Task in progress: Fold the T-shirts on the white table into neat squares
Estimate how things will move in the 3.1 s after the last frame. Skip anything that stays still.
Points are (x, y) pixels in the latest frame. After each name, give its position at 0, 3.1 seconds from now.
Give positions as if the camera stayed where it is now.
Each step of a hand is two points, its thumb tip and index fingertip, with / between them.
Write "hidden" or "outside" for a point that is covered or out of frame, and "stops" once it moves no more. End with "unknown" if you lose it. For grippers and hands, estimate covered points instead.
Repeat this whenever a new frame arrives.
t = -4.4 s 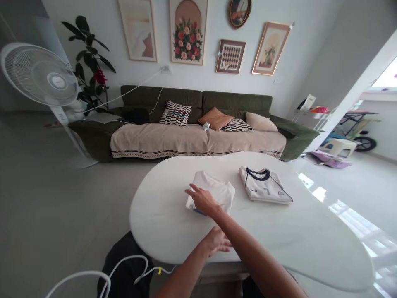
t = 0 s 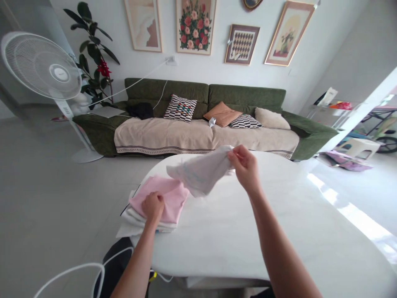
light grey T-shirt: (202, 171) (235, 205)
right hand: (229, 152)/(233, 157) (275, 163)/(275, 149)

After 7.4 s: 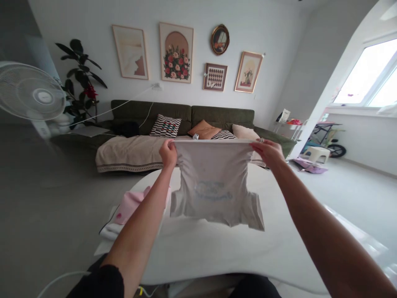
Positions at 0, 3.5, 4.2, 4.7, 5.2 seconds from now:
light grey T-shirt: (215, 182) (202, 225) (204, 220) stops
left hand: (172, 144)/(174, 141) (192, 196)/(194, 191) (197, 201)/(196, 193) stops
right hand: (253, 141)/(257, 141) (170, 256)/(166, 243) (220, 187)/(222, 191) (225, 185)/(226, 186) (219, 187)/(219, 185)

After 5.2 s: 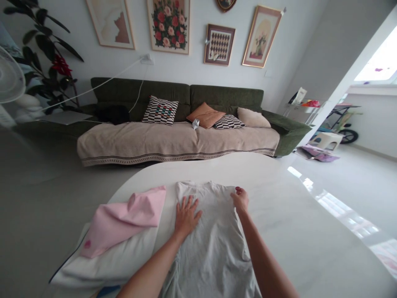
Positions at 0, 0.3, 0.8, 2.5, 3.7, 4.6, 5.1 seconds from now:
light grey T-shirt: (212, 238) (200, 244) (200, 260) outside (203, 252) (203, 252) (208, 250)
left hand: (201, 212)/(198, 199) (199, 213)/(198, 204) (199, 201)/(197, 203) outside (198, 234)/(196, 217) (194, 231)/(195, 217) (180, 243)/(179, 238)
right hand: (230, 193)/(230, 189) (203, 206)/(201, 202) outside outside (209, 234)/(213, 217) (213, 231)/(223, 215) (178, 262)/(185, 245)

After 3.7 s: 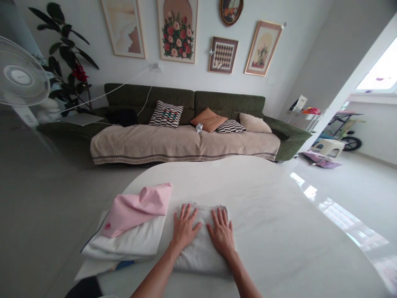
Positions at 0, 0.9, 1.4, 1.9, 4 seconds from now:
light grey T-shirt: (203, 238) (203, 238) (209, 236) (206, 218) (273, 191)
left hand: (200, 223)/(199, 209) (197, 220)/(198, 209) (185, 229)/(183, 226) (201, 220)/(208, 210) (189, 249)/(192, 237)
right hand: (210, 224)/(214, 210) (213, 221)/(223, 209) (184, 241)/(190, 231) (210, 215)/(210, 208) (235, 197)/(239, 188)

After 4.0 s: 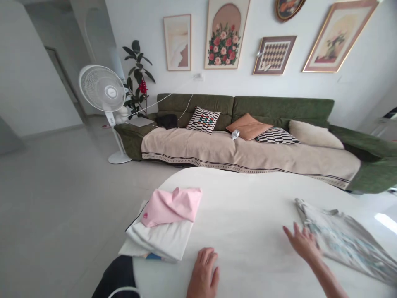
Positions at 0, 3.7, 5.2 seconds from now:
pink T-shirt with colorful print: (172, 206) hidden (241, 232)
left hand: (215, 270)/(219, 258) (220, 255)/(221, 237) (196, 272)/(204, 263)

